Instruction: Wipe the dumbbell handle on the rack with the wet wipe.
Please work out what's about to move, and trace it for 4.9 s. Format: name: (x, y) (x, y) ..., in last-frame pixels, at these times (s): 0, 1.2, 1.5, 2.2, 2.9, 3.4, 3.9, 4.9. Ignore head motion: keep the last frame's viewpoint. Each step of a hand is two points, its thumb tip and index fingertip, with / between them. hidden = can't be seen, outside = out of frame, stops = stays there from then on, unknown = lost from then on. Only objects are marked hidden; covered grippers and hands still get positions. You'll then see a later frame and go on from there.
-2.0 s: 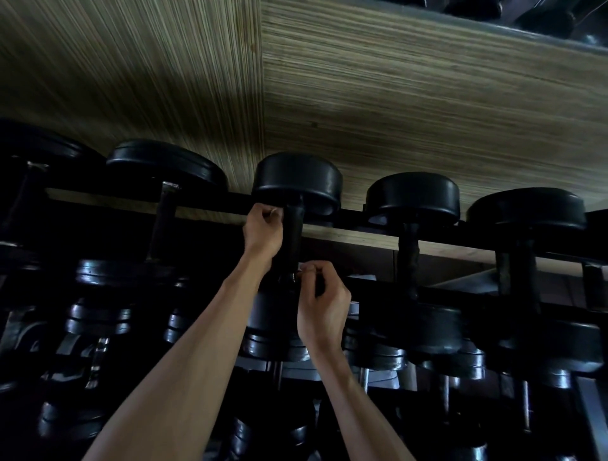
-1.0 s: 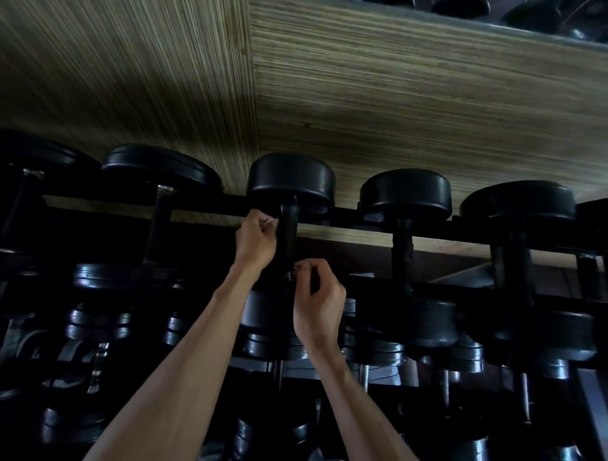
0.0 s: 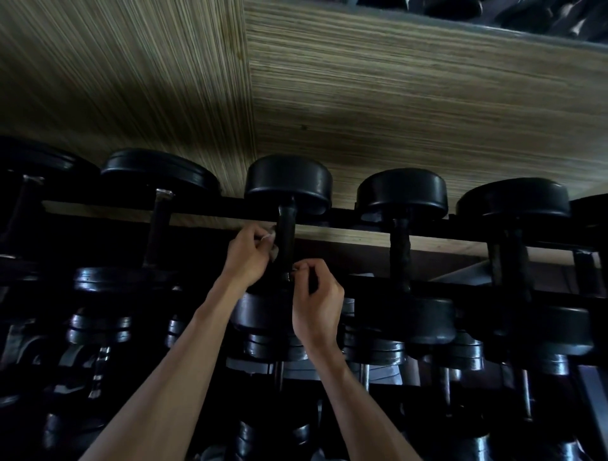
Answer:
white wet wipe: (271, 242) (270, 256) (271, 259) (270, 268) (267, 264) (176, 272) (183, 242) (169, 248)
left hand: (271, 233)/(269, 240) (271, 246)/(268, 255) (271, 247)/(268, 256) (271, 254)/(267, 263) (259, 267)/(258, 269) (169, 259)/(173, 251) (101, 229)/(108, 226) (96, 237)/(110, 233)
right hand: (305, 268)/(294, 272) (303, 273)/(294, 281) (305, 275)/(294, 276) (306, 275)/(295, 284) (291, 275)/(289, 245) (189, 274)/(186, 264) (189, 238)/(181, 250) (171, 252)/(164, 262)

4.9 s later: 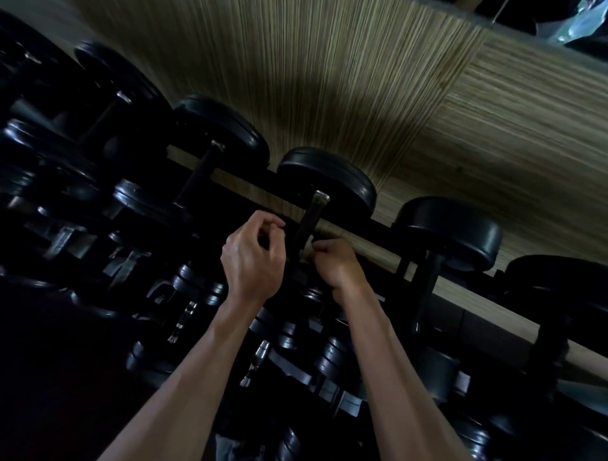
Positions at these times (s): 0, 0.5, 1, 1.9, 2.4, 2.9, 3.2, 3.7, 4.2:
white wet wipe: (309, 250) (307, 244) (309, 241) (316, 231) (311, 231) (308, 236) (311, 232) (315, 229) (322, 207)
left hand: (272, 224)/(282, 224) (272, 224)/(282, 222) (272, 223)/(281, 223) (269, 225)/(282, 226) (268, 228)/(279, 227) (267, 228)/(281, 233) (273, 227)/(283, 233) (276, 231)/(288, 238) (274, 228)/(291, 234)
right hand: (309, 255)/(299, 261) (305, 248)/(296, 257) (309, 240)/(299, 252) (314, 232)/(300, 244) (314, 234)/(298, 248) (313, 240)/(305, 253) (313, 228)/(308, 243) (318, 226)/(308, 240) (323, 200)/(312, 218)

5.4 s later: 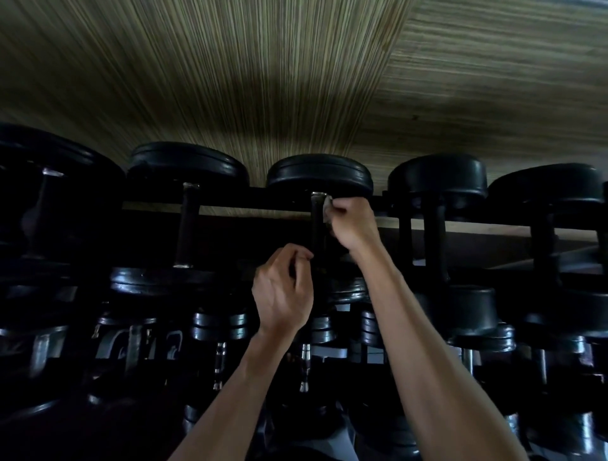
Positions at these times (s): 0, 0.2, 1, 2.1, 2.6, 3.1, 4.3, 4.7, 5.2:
white wet wipe: (328, 208) (327, 212) (326, 243) (290, 219) (304, 204) (309, 206) (306, 211) (307, 214) (310, 218)
left hand: (294, 254)/(311, 256) (293, 254)/(309, 255) (296, 256)/(310, 255) (286, 215)/(289, 219) (310, 202)/(314, 214) (312, 202)/(312, 213) (312, 208)/(309, 212) (311, 212)/(308, 214) (311, 216)/(311, 216)
right hand: (327, 203)/(319, 215) (328, 206)/(321, 222) (329, 241)/(326, 259) (347, 244)/(338, 239) (352, 248)/(338, 246) stops

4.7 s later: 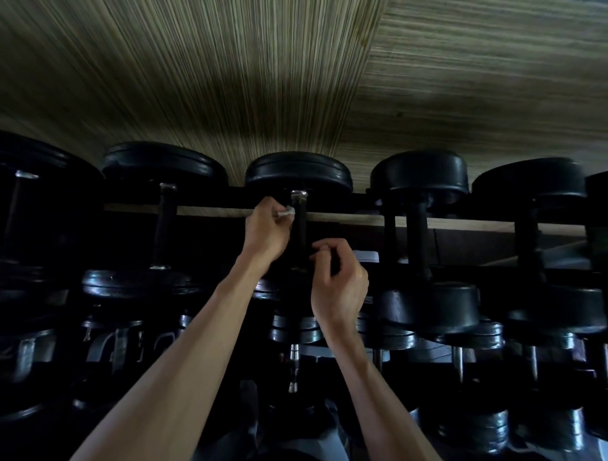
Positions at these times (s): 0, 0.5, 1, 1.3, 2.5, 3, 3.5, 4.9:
white wet wipe: (286, 213) (288, 217) (289, 217) (287, 225) (289, 243) (291, 249) (289, 253) (287, 259)
left hand: (290, 211)/(286, 213) (290, 216)/(290, 215) (291, 212)/(289, 213) (292, 217)/(289, 220) (288, 221)/(290, 243) (286, 231)/(296, 252) (286, 233)/(292, 253) (283, 249)/(289, 251)
right hand: (328, 249)/(315, 248) (328, 251)/(314, 250) (327, 250)/(314, 249) (328, 251)/(313, 249) (328, 250)/(315, 248) (328, 251)/(314, 251) (327, 251)/(314, 250) (304, 253)/(303, 235)

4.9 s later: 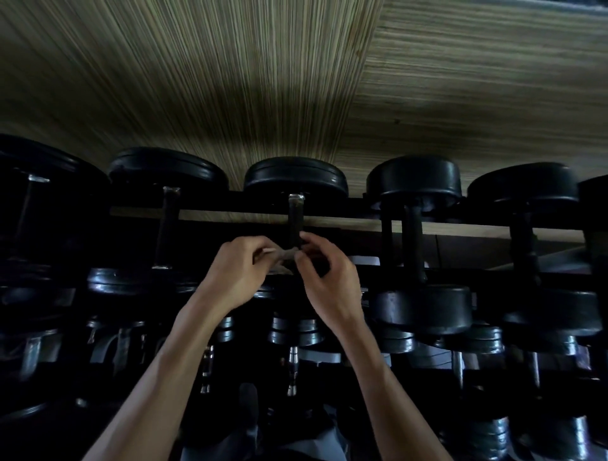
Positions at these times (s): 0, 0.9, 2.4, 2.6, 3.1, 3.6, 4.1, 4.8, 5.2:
white wet wipe: (283, 259) (180, 247) (175, 249) (166, 247) (160, 240) (158, 236) (162, 237) (170, 233) (174, 231)
left hand: (279, 250)/(285, 252) (117, 234)/(134, 231) (107, 241)/(127, 235) (107, 241)/(127, 235) (106, 239)/(127, 234) (104, 243)/(131, 246) stops
right hand: (299, 253)/(299, 237) (183, 237)/(187, 246) (173, 243)/(165, 253) (158, 242)/(148, 244) (161, 248)/(151, 261) (159, 239)/(149, 249) (164, 244)/(154, 255) (174, 230)/(155, 240) (176, 225)/(161, 235)

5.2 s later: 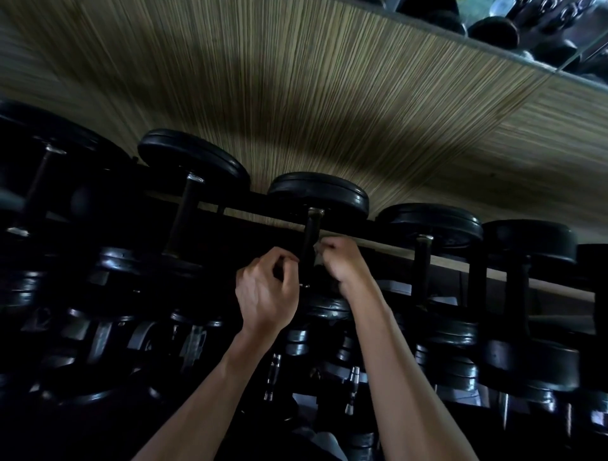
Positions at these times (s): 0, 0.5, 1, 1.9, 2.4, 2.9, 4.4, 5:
white wet wipe: (318, 252) (321, 246) (321, 229) (319, 231) (319, 237) (320, 228) (290, 220) (307, 213)
left hand: (284, 261)/(298, 264) (284, 260)/(298, 264) (285, 260)/(299, 264) (284, 258)/(298, 261) (285, 259)/(297, 261) (285, 258)/(298, 260) (281, 213)/(286, 221) (302, 215)/(308, 216)
right hand: (319, 246)/(306, 254) (319, 239)/(310, 246) (319, 237)/(307, 244) (321, 227)/(312, 234) (320, 221)/(312, 224) (322, 224)/(312, 233) (346, 255)/(328, 255) (344, 253)/(327, 254)

